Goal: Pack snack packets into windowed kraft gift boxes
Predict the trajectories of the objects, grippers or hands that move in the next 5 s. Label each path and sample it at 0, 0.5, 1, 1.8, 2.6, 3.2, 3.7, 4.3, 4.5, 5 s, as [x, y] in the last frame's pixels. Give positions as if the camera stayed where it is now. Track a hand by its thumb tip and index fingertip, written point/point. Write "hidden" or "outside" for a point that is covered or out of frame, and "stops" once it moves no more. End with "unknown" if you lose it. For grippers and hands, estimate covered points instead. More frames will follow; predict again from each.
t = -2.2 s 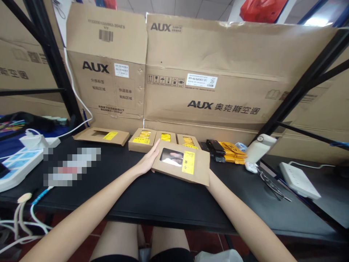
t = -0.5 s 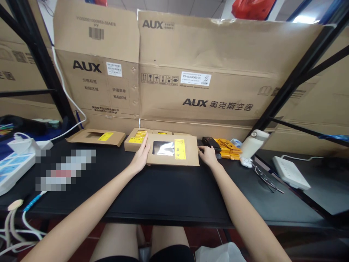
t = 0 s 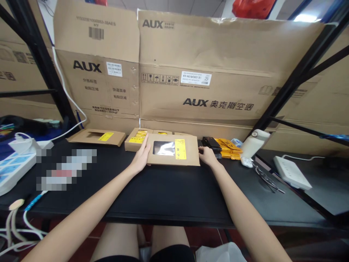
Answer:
black snack packet: [211, 142] [211, 142] [211, 142] [217, 140] [201, 141] [197, 143] [200, 143] [199, 144] [197, 144] [164, 146]
right hand: [199, 153]/[195, 150] [199, 151]/[197, 147] [203, 146]/[202, 145] [229, 137]/[229, 141] [207, 136]/[206, 139] [194, 140]/[195, 144] [202, 139]/[203, 143] [202, 139]/[203, 143] [198, 140]/[197, 142] [187, 150]/[186, 147]

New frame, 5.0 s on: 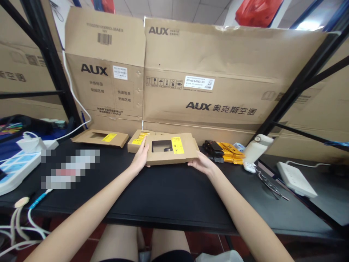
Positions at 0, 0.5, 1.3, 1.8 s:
windowed kraft gift box: [171, 148] [172, 149] [174, 153] [175, 154]

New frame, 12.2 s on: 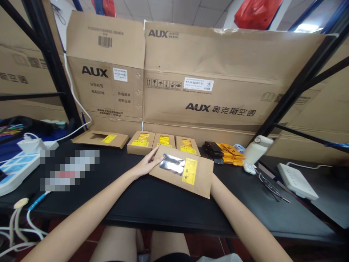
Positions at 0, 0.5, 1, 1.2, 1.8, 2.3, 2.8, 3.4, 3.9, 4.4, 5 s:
windowed kraft gift box: [182, 170] [181, 170] [177, 156] stops
black snack packet: [213, 148] [213, 148] [213, 148] [213, 148] [213, 148] [213, 148] [213, 148] [213, 148] [210, 144] [209, 144] [204, 141]
left hand: [163, 157]/[160, 144] [164, 155]/[161, 144] [158, 149]/[153, 139] stops

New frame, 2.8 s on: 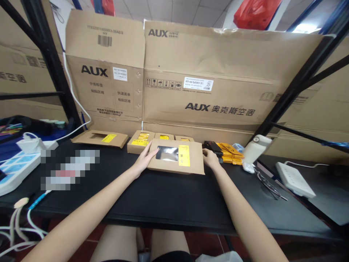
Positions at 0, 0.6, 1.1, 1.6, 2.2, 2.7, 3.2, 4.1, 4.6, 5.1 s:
windowed kraft gift box: [176, 156] [176, 156] [177, 157] [176, 157] [176, 156] [175, 155] [175, 154] [175, 154] [174, 151] [170, 146]
black snack packet: [213, 146] [213, 146] [210, 143] [209, 144] [204, 140] [211, 136] [210, 139] [210, 140] [209, 143] [202, 155]
right hand: [201, 154]/[199, 151] [201, 157]/[199, 153] [216, 144]/[212, 142] [218, 142]/[214, 143] [203, 146]/[209, 140] [215, 138]/[210, 139] [213, 142]/[208, 139] [214, 139]/[207, 140] [211, 140]/[205, 139] [198, 149]/[195, 144]

